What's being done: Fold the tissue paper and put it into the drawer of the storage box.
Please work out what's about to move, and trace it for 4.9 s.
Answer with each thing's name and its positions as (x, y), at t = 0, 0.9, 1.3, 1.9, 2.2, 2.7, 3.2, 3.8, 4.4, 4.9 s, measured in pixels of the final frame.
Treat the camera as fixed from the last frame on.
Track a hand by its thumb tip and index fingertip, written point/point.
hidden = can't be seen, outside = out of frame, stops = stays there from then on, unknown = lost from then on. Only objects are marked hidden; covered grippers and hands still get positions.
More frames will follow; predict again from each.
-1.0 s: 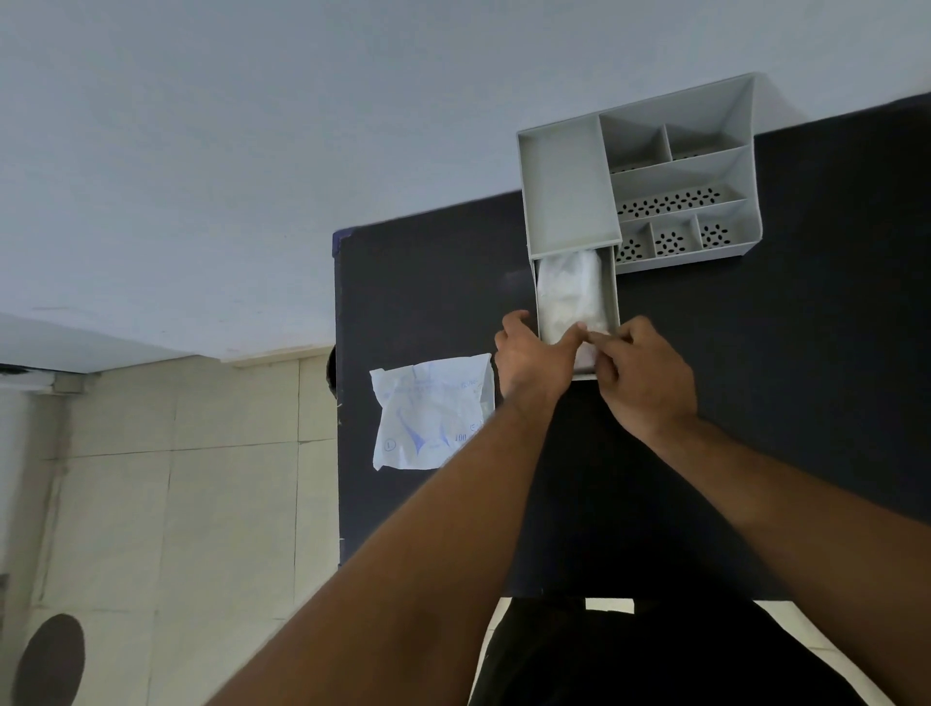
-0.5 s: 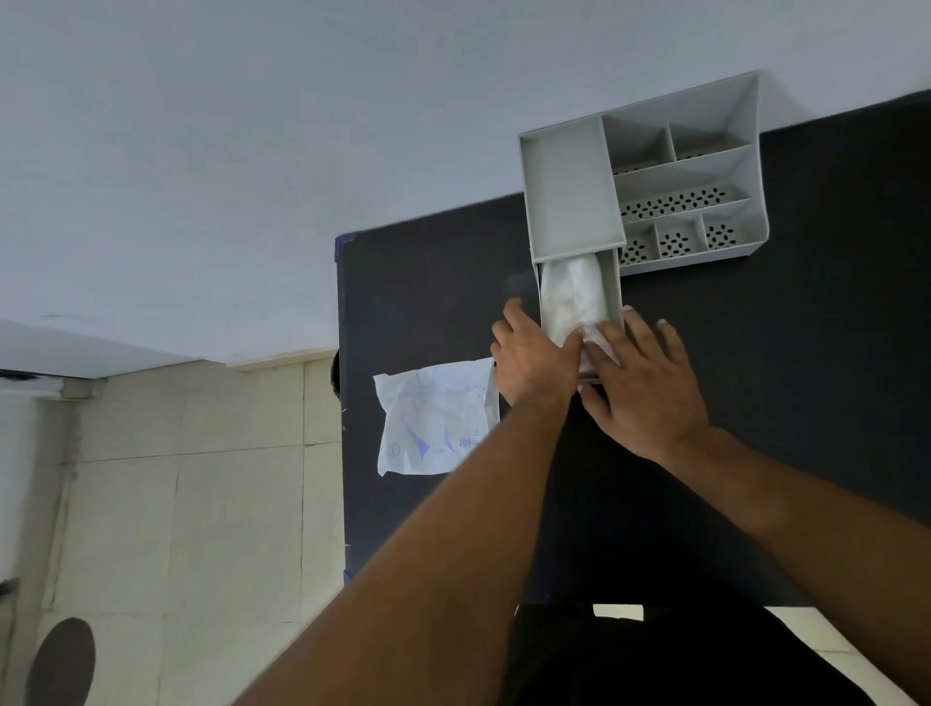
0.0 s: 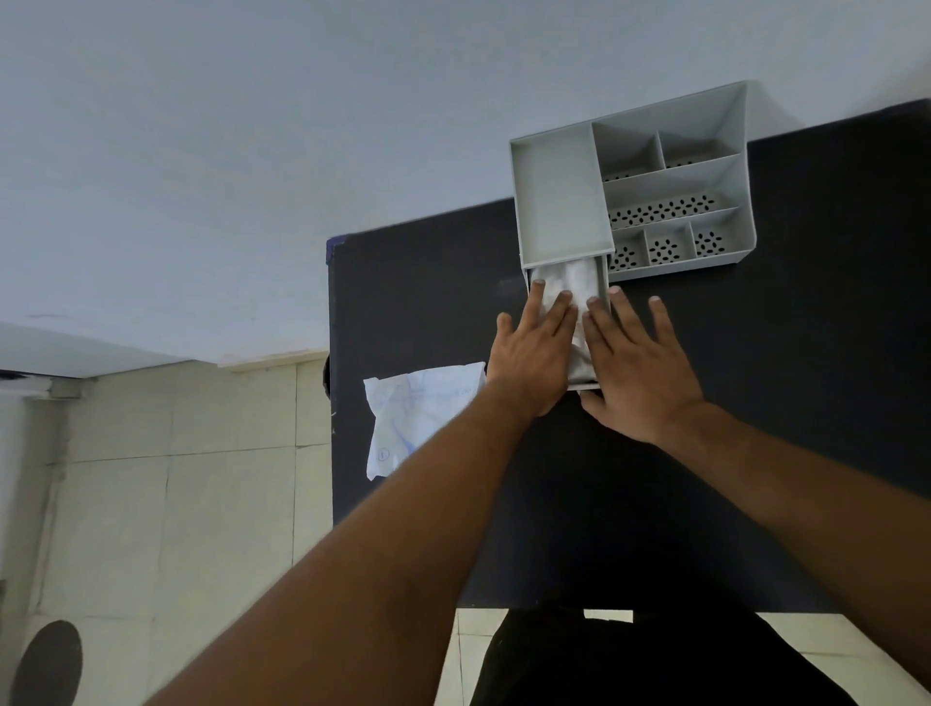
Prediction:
folded white tissue: (573, 306) (571, 309) (565, 314) (559, 283) (559, 283) (563, 283) (581, 282) (572, 284) (569, 278) (569, 271)
grey storage box drawer: (575, 326) (572, 329) (568, 324) (565, 314) (560, 306) (566, 300) (581, 294) (570, 295) (568, 290) (568, 281)
left hand: (568, 354)/(569, 300) (567, 349)/(560, 292) (551, 379)/(543, 286) (548, 348)/(544, 291) (544, 338)/(537, 284) (547, 345)/(546, 318) (567, 336)/(562, 312) (550, 328)/(563, 283) (543, 324)/(557, 305) (538, 308)/(550, 288)
right hand: (581, 393)/(590, 313) (567, 393)/(570, 284) (571, 385)/(567, 273) (562, 364)/(559, 279) (565, 353)/(563, 285) (573, 331)/(567, 281) (602, 338)/(590, 295) (594, 335)/(578, 298) (586, 321)/(576, 298) (600, 306)/(587, 284)

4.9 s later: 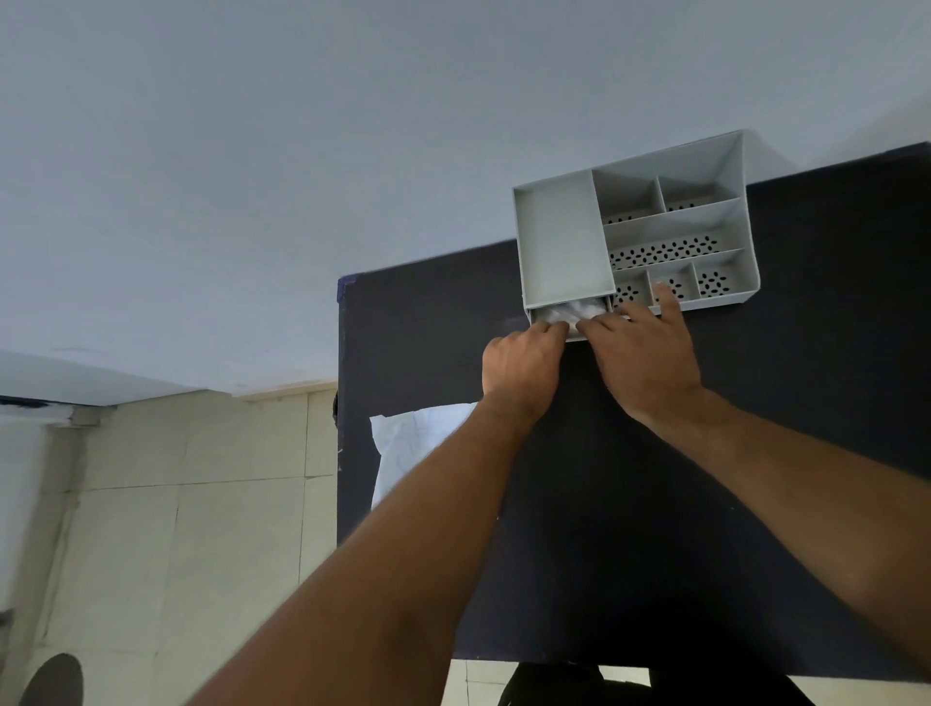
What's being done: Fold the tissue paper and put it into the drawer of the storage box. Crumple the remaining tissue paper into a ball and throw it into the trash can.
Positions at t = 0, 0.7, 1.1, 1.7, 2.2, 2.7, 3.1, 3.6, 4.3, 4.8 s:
bluish-white tissue sheet: (415, 443) (415, 443) (415, 443) (410, 474) (397, 530) (332, 591) outside outside (78, 704) (105, 507)
left hand: (542, 349)/(554, 329) (533, 328)/(555, 266) (550, 382)/(531, 327) (422, 511)/(400, 470) (407, 510)/(412, 504) (350, 533)/(337, 532) (343, 682)/(357, 647) outside (127, 664)/(143, 657) (154, 510)/(164, 506)
right hand: (603, 348)/(591, 326) (597, 306)/(595, 259) (566, 376)/(568, 309) (435, 505)/(419, 440) (416, 498)/(401, 498) (345, 574)/(340, 517) (354, 653)/(337, 642) outside (120, 673)/(106, 659) (145, 522)/(144, 496)

